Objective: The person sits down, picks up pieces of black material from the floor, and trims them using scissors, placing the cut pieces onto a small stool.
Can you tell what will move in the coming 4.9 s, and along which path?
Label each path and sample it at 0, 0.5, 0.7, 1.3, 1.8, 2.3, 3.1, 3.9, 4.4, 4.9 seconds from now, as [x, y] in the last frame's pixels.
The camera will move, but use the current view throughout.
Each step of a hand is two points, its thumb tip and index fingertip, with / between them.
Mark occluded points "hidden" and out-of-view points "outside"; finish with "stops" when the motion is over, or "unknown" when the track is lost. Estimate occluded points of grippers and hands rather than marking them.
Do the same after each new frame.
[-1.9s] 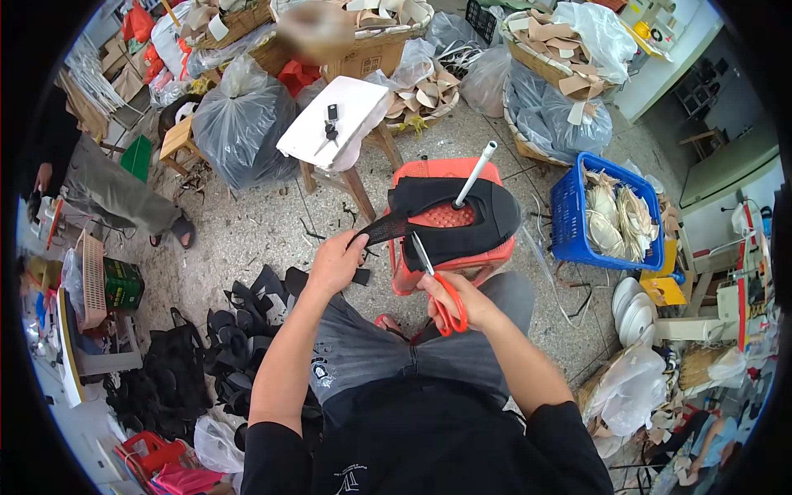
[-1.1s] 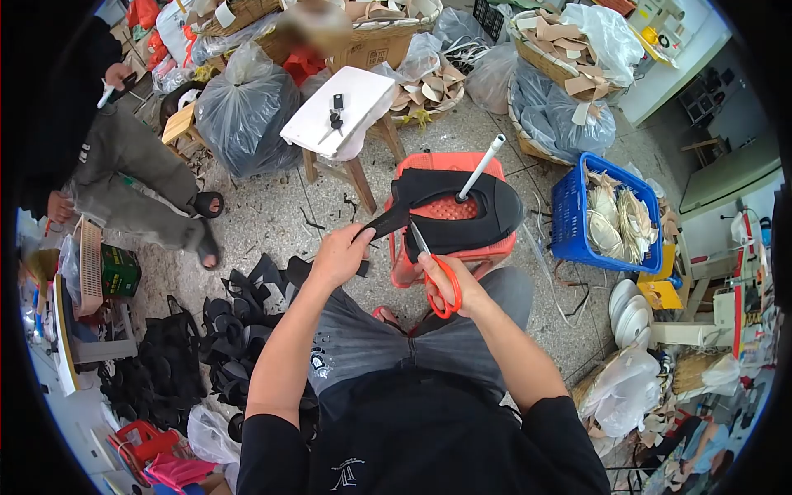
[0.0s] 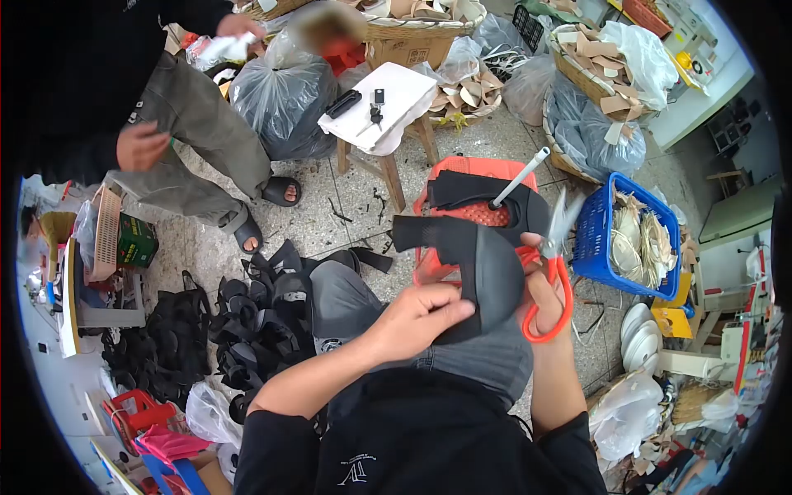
orange-handled scissors: [551, 266] [581, 256] [628, 217] [562, 226] [503, 268] hidden hidden hidden [453, 243] [567, 208]
black U-shaped fabric piece: [485, 270] [533, 230] [579, 172] [533, 215] [519, 193] stops
black U-shaped fabric piece: hidden hidden [414, 311] [412, 245] [414, 244] hidden hidden hidden [423, 217] [521, 183]
left hand: [463, 308]/[454, 320] [432, 314]/[427, 309] [415, 300]/[414, 302] [407, 232]/[403, 236] [409, 231]/[404, 235] [403, 225]/[402, 210] [414, 230]/[413, 229] [401, 275]/[406, 271] [405, 219]/[407, 232] [400, 290]/[405, 265]
right hand: [512, 285]/[517, 243] [549, 267]/[563, 230] [593, 211]/[612, 177] [547, 224]/[559, 212] [496, 258]/[489, 265] [466, 268]/[450, 282] [441, 277]/[438, 270] [454, 245]/[458, 225] [415, 255]/[432, 217] [528, 215]/[544, 179]

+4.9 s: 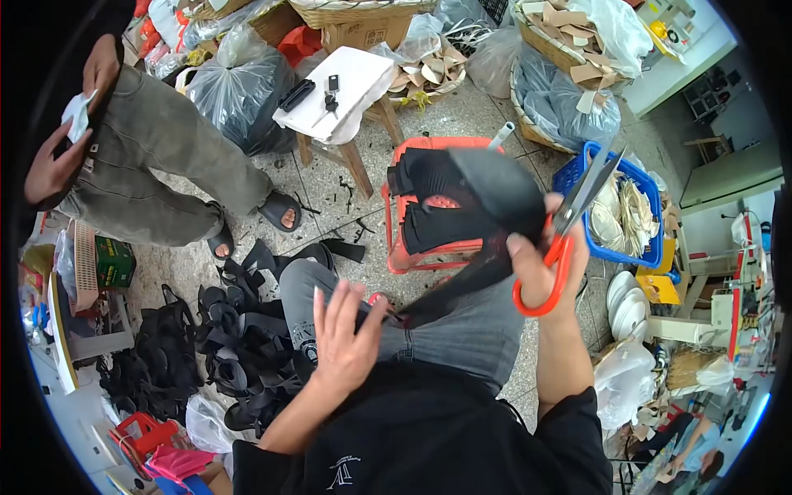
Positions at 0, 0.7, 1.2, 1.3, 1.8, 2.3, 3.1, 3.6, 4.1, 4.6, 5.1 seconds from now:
orange-handled scissors: [561, 236] [624, 154] [534, 208] [540, 214] [445, 274] [454, 266] [475, 259] [487, 265] [463, 264] [438, 283] [497, 238]
black U-shaped fabric piece: [505, 200] [582, 90] [500, 197] stops
black U-shaped fabric piece: hidden [371, 233] [389, 236] [393, 226] [393, 227] [412, 281] [309, 284] [417, 293] [424, 308] [394, 321] [442, 237]
left hand: [378, 323]/[380, 299] [381, 245]/[384, 227] [385, 241]/[389, 249] [385, 237]/[389, 246] [383, 238]/[384, 251] [426, 294]/[414, 260] [309, 293]/[319, 291] [371, 275]/[375, 296] [356, 266]/[358, 248] [403, 306]/[413, 309] [346, 323]/[350, 312]
right hand: [515, 245]/[533, 201] [600, 136]/[604, 109] [521, 205]/[529, 196] [529, 206]/[541, 197] [437, 269]/[432, 281] [431, 272]/[432, 262] [449, 265]/[458, 236] [449, 264]/[472, 224] [437, 284]/[434, 251] [420, 298]/[419, 265] [472, 255]/[479, 218]

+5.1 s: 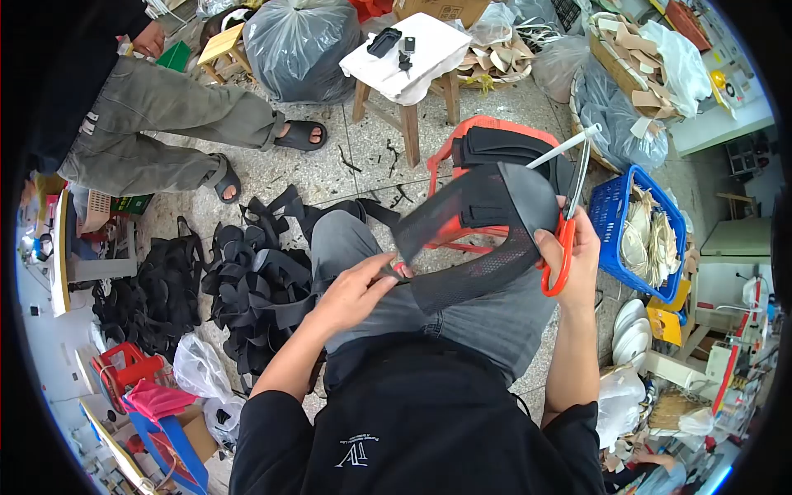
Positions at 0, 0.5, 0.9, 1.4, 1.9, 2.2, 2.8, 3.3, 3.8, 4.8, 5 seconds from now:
orange-handled scissors: [568, 224] [688, 200] [596, 211] [510, 286] [508, 278] [546, 268] [590, 348] [617, 321] [613, 240] [510, 314] [516, 306]
black U-shaped fabric piece: [522, 209] [663, 137] [570, 204] [584, 227] [584, 227] [584, 227] hidden hidden hidden hidden hidden
black U-shaped fabric piece: hidden [482, 254] [457, 218] [467, 229] [471, 238] [488, 284] [591, 287] [581, 284] [583, 233] [578, 248] [578, 248]
left hand: [392, 280]/[396, 268] [461, 229]/[463, 239] [459, 208]/[452, 219] [463, 215]/[455, 226] [465, 231]/[462, 238] [461, 291]/[457, 285] [570, 311]/[553, 326] [504, 332]/[499, 328] [470, 273]/[469, 277] [463, 261]/[461, 266] [472, 273]/[473, 275]
right hand: [542, 234]/[554, 201] [668, 182]/[678, 158] [589, 205]/[596, 193] [508, 282]/[491, 288] [495, 279]/[490, 275] [520, 277]/[534, 250] [560, 340]/[590, 302] [584, 321]/[612, 284] [604, 236]/[610, 221] [506, 312]/[492, 311] [496, 308]/[501, 288]

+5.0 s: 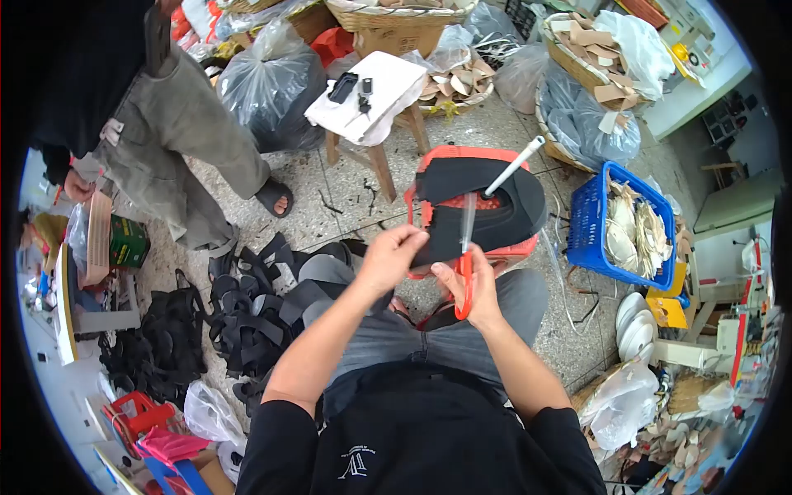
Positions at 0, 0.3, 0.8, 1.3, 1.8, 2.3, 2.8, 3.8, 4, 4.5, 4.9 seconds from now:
orange-handled scissors: [465, 260] [484, 242] [510, 280] [559, 239] [583, 186] [485, 263] [458, 279] [578, 245] [596, 229] [575, 190] [487, 277]
black U-shaped fabric piece: [436, 249] [436, 252] [475, 238] [523, 205] [553, 158] [525, 198] [525, 198] [525, 198] hidden hidden hidden
black U-shaped fabric piece: hidden hidden hidden [387, 321] [414, 214] [415, 227] [418, 236] [527, 224] [544, 211] [537, 193] [521, 201]
black U-shaped fabric piece: hidden hidden hidden hidden hidden hidden hidden hidden [395, 338] [416, 245] [409, 246]
left hand: [421, 240]/[425, 244] [400, 306]/[397, 293] [445, 255]/[454, 259] [399, 326]/[401, 307] [424, 218]/[425, 222] [420, 233]/[417, 230] [422, 244]/[420, 238] [374, 297]/[384, 292] [389, 320]/[395, 328] [406, 235]/[407, 240] [402, 234]/[402, 241]
right hand: [444, 262]/[449, 246] [457, 251]/[467, 222] [470, 288]/[483, 248] [530, 235]/[547, 203] [565, 167]/[566, 161] [476, 258]/[471, 261] [446, 282]/[450, 293] [544, 248]/[564, 215] [562, 233]/[580, 195] [558, 187]/[565, 174] [480, 273]/[470, 279]

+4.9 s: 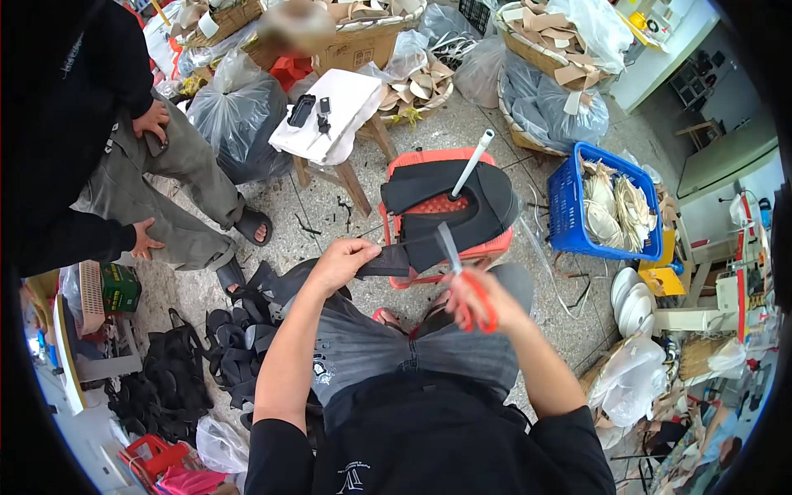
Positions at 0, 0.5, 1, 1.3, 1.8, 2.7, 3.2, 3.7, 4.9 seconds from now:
orange-handled scissors: [464, 282] [434, 283] [446, 254] [429, 241] [503, 245] [596, 195] [518, 205] [446, 292] [441, 273]
black U-shaped fabric piece: [385, 261] [387, 263] [402, 274] [346, 308] [463, 200] [545, 132] [492, 200] [486, 202] [486, 202]
black U-shaped fabric piece: hidden hidden hidden hidden hidden [380, 302] [389, 259] [386, 264] [392, 294]
left hand: [376, 251]/[378, 257] [373, 254]/[376, 261] [372, 304]/[371, 297] [364, 310]/[363, 301] [371, 292]/[372, 280] [371, 301]/[382, 304] [376, 253]/[376, 264] [372, 250]/[371, 263] [340, 307]/[344, 292]
right hand: [456, 279]/[449, 286] [419, 284]/[418, 294] [422, 268]/[427, 239] [402, 258]/[404, 221] [466, 249]/[484, 217] [561, 182]/[578, 157] [504, 207]/[517, 196] [437, 287]/[434, 302] [419, 287]/[423, 260]

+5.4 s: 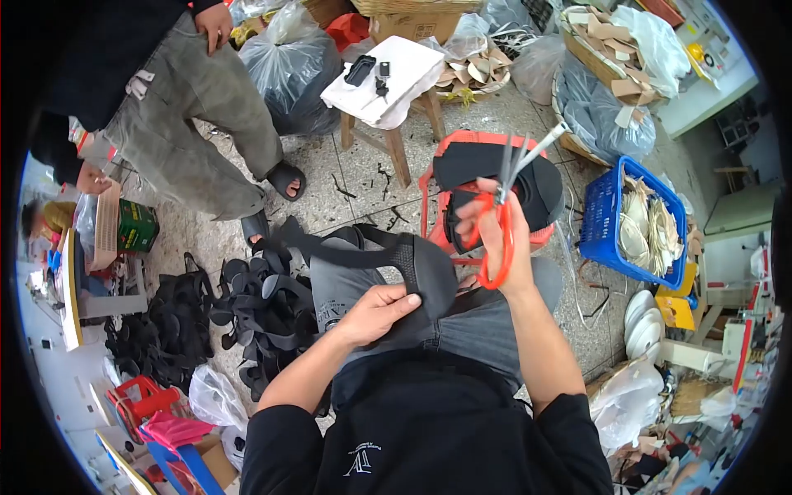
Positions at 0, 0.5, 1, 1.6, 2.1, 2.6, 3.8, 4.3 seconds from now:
orange-handled scissors: [497, 217] [518, 259] [646, 218] [571, 185] [508, 259] [480, 262] [559, 266] [591, 256]
black U-shaped fabric piece: [421, 271] [468, 251] [595, 189] [543, 189] [541, 187] [541, 187] hidden hidden
black U-shaped fabric piece: hidden hidden [416, 326] [435, 248] [429, 229] [434, 239] [455, 223] [510, 239]
left hand: [419, 301]/[419, 312] [462, 287]/[460, 291] [420, 319]/[425, 310] [431, 231]/[423, 236] [422, 215]/[417, 225] [425, 226]/[420, 234] [469, 238]/[469, 279] [412, 313]/[409, 300]
right hand: [471, 226]/[478, 189] [493, 274]/[505, 232] [616, 216]/[632, 173] [558, 188]/[557, 172] [502, 256]/[492, 258] [468, 261]/[468, 274] [536, 257]/[560, 221] [561, 238]/[580, 215]

